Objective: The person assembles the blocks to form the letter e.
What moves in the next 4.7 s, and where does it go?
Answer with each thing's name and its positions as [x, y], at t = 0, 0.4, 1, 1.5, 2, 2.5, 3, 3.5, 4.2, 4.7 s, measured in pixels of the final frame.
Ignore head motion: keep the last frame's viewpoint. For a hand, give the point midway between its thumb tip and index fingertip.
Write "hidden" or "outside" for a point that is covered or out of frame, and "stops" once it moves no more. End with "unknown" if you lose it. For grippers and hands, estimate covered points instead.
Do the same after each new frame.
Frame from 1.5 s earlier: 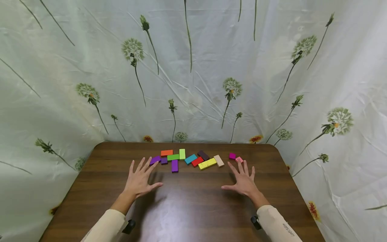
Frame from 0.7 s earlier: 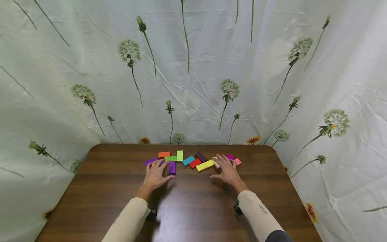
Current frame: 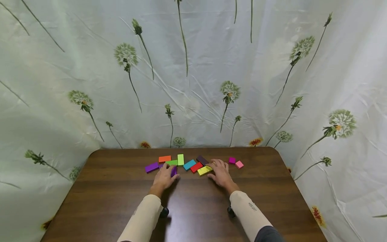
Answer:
long yellow block: [206, 170] [206, 170] [206, 170] [206, 170] [201, 179] [198, 187] stops
purple rectangular block: [174, 171] [174, 171] [174, 170] [174, 169] [174, 169] [174, 169] [174, 169] [174, 173] [181, 188] [182, 190]
left hand: [175, 172] [174, 172] [173, 170] [172, 171] [172, 171] [171, 171] [171, 171] [171, 175] [179, 189] [180, 192]
right hand: [205, 172] [205, 171] [206, 170] [206, 171] [201, 180] [197, 189] [196, 192] stops

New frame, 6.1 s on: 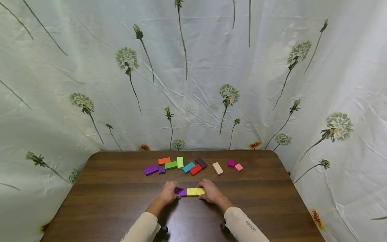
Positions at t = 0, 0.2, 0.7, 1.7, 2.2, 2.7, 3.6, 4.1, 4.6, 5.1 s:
beige block: [218, 168] [218, 168] [217, 168] [208, 178] [206, 179] [205, 179] [205, 179] [206, 179] [206, 178] [206, 182]
right hand: [196, 196] [195, 195] [212, 169] [204, 179] [202, 180] [201, 180] [202, 181] [201, 180] [202, 179] [195, 171]

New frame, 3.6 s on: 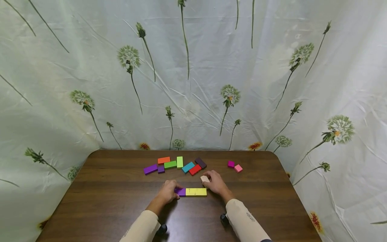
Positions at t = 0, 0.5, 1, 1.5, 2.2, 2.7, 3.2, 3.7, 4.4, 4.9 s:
right hand: [201, 181] [201, 180] [201, 179] [194, 171] [194, 172] [195, 173] [196, 173] [196, 173] [192, 170] [180, 166]

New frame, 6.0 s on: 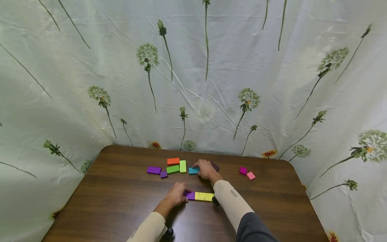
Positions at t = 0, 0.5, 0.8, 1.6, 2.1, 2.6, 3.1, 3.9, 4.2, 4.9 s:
light lime block: [183, 166] [183, 166] [183, 166] [183, 166] [179, 164] [172, 170] [177, 173] [180, 175] stops
right hand: [193, 171] [193, 172] [193, 171] [192, 172] [178, 167] [174, 173] [179, 175] stops

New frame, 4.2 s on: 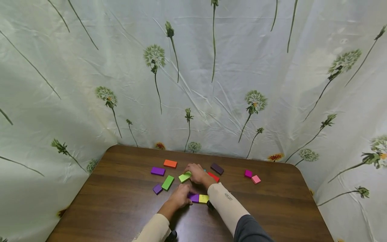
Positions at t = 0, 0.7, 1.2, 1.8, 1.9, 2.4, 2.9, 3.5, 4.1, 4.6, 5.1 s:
left hand: [192, 201] [192, 201] [192, 201] [193, 200] [193, 201] [193, 200] [192, 200] [185, 178] [182, 179] stops
right hand: [185, 177] [185, 177] [192, 173] [204, 199] [204, 202] stops

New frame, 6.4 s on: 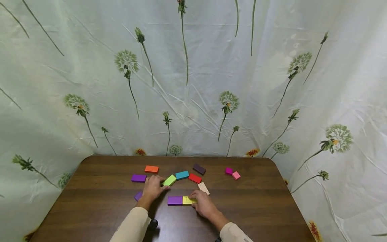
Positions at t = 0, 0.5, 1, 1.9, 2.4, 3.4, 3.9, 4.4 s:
green block: hidden [150, 187] [151, 192] [159, 195] stops
left hand: [166, 186] [150, 189] [150, 194] [156, 196] stops
right hand: [188, 203] [188, 203] [189, 203] [188, 203] [189, 203] [188, 203] [188, 202] [228, 173]

